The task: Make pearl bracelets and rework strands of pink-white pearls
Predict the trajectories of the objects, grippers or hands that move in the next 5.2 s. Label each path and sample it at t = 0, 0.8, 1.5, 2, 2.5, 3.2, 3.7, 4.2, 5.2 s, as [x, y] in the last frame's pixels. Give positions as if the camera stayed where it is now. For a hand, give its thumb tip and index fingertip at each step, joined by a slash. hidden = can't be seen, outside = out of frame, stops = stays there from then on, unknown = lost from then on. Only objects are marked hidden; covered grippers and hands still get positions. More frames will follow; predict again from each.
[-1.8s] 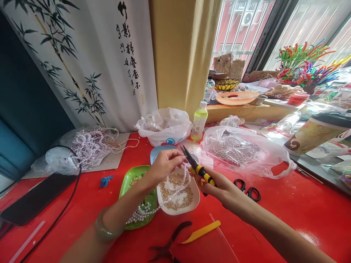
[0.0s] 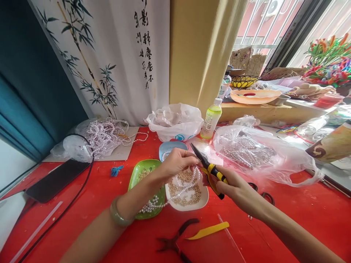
yellow-and-black pliers: [210, 169] [212, 169] [223, 177] [235, 180] stops
black-and-red pliers: [173, 244] [173, 244] [173, 244] [173, 244] [173, 244] [173, 244] [174, 245] [242, 186] [224, 164]
looped white pearl strand: [185, 186] [187, 186] [188, 185] [192, 187] [192, 187] [192, 188] [191, 187] [193, 185] [195, 186]
left hand: [199, 162]/[201, 167] [201, 161]/[203, 165] [200, 154]/[201, 157] [205, 159]/[201, 157] [206, 159]/[201, 156] [203, 155]/[199, 153] [200, 151]/[196, 151] [202, 154]/[199, 154] [202, 157]/[200, 160]
right hand: [214, 183]/[209, 180] [219, 187]/[208, 180] [230, 185]/[229, 186] [210, 161]/[203, 156] [208, 155]/[205, 159] outside/[196, 229] outside/[177, 224] [238, 197]/[227, 176] [239, 171]/[242, 161]

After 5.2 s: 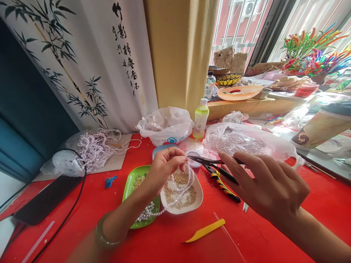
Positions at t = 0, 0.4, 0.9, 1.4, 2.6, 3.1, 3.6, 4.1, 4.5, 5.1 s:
black-and-red pliers: [207, 162] [209, 162] [208, 163] [206, 166] [207, 167] [205, 167] [207, 167] [218, 184] [215, 189] [207, 201]
looped white pearl strand: [182, 187] [182, 187] [182, 187] [180, 188] [180, 188] [179, 189] [179, 188] [175, 184] [173, 183] [159, 166]
left hand: [186, 157]/[185, 160] [188, 157]/[186, 161] [188, 158]/[187, 162] [189, 156]/[187, 160] [190, 156]/[187, 157] [190, 155]/[187, 156] [191, 155]/[189, 156] [182, 148]/[184, 149] [183, 149]/[182, 148] [160, 98]/[159, 104]
right hand: [221, 166]/[222, 157] [224, 167]/[224, 157] [227, 168]/[222, 160] [213, 171]/[213, 164] [217, 173]/[215, 163] [209, 174]/[204, 170] [213, 174]/[209, 165] [222, 188]/[223, 180] [197, 180]/[198, 169] [169, 95]/[174, 106]

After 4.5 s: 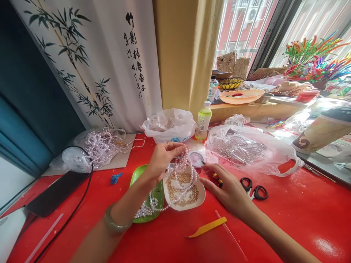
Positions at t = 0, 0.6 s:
black-and-red pliers: [218, 187] [211, 195]
looped white pearl strand: [178, 179] [166, 163]
left hand: [188, 147]/[187, 147] [169, 101]/[167, 106]
right hand: [201, 178]/[201, 168] [177, 98]/[181, 108]

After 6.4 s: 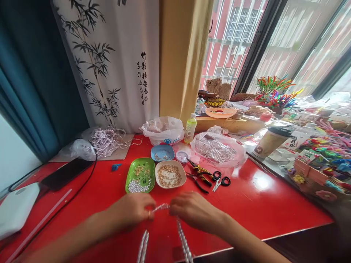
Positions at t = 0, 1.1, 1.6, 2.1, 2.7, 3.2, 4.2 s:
bunch of pink-white pearl strands: hidden hidden hidden hidden hidden [127, 122] [174, 91]
left hand: [154, 220]/[156, 223] outside [103, 137]/[112, 137] [104, 135]/[105, 135] [104, 115]/[110, 117] [114, 126]/[111, 119] [111, 141]/[105, 130]

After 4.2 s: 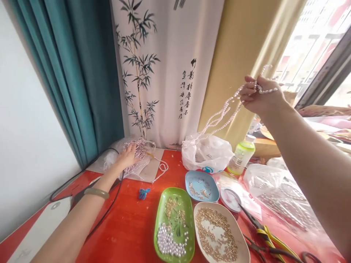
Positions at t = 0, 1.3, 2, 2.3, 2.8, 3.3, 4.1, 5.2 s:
bunch of pink-white pearl strands: [230, 108] [251, 261] [209, 240] [205, 245] [208, 247] [212, 245] [210, 246] [241, 245]
left hand: [140, 159]/[135, 145] [238, 182]/[231, 188] [192, 169]/[195, 171] [190, 178]/[198, 178] [209, 185]/[209, 186] [209, 181]/[210, 183] [198, 168]/[199, 169] [241, 133]/[247, 145]
right hand: [257, 79]/[244, 82] [254, 156]/[241, 172] [227, 190]/[220, 188] [223, 188]/[217, 184] [219, 189]/[213, 185] [223, 182]/[212, 185] [217, 184]/[209, 179] [244, 103]/[239, 122]

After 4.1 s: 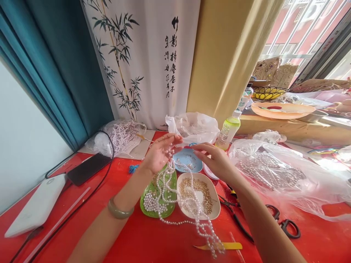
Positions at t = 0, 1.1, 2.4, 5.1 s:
bunch of pink-white pearl strands: [181, 197] [197, 189] [206, 118] [177, 131]
left hand: [174, 137]/[176, 137] [205, 89]/[214, 104] [169, 31]/[168, 4] [125, 102]/[124, 99]
right hand: [194, 151]/[189, 148] [207, 52]/[203, 76] [216, 136]/[204, 140] [240, 138]/[236, 138]

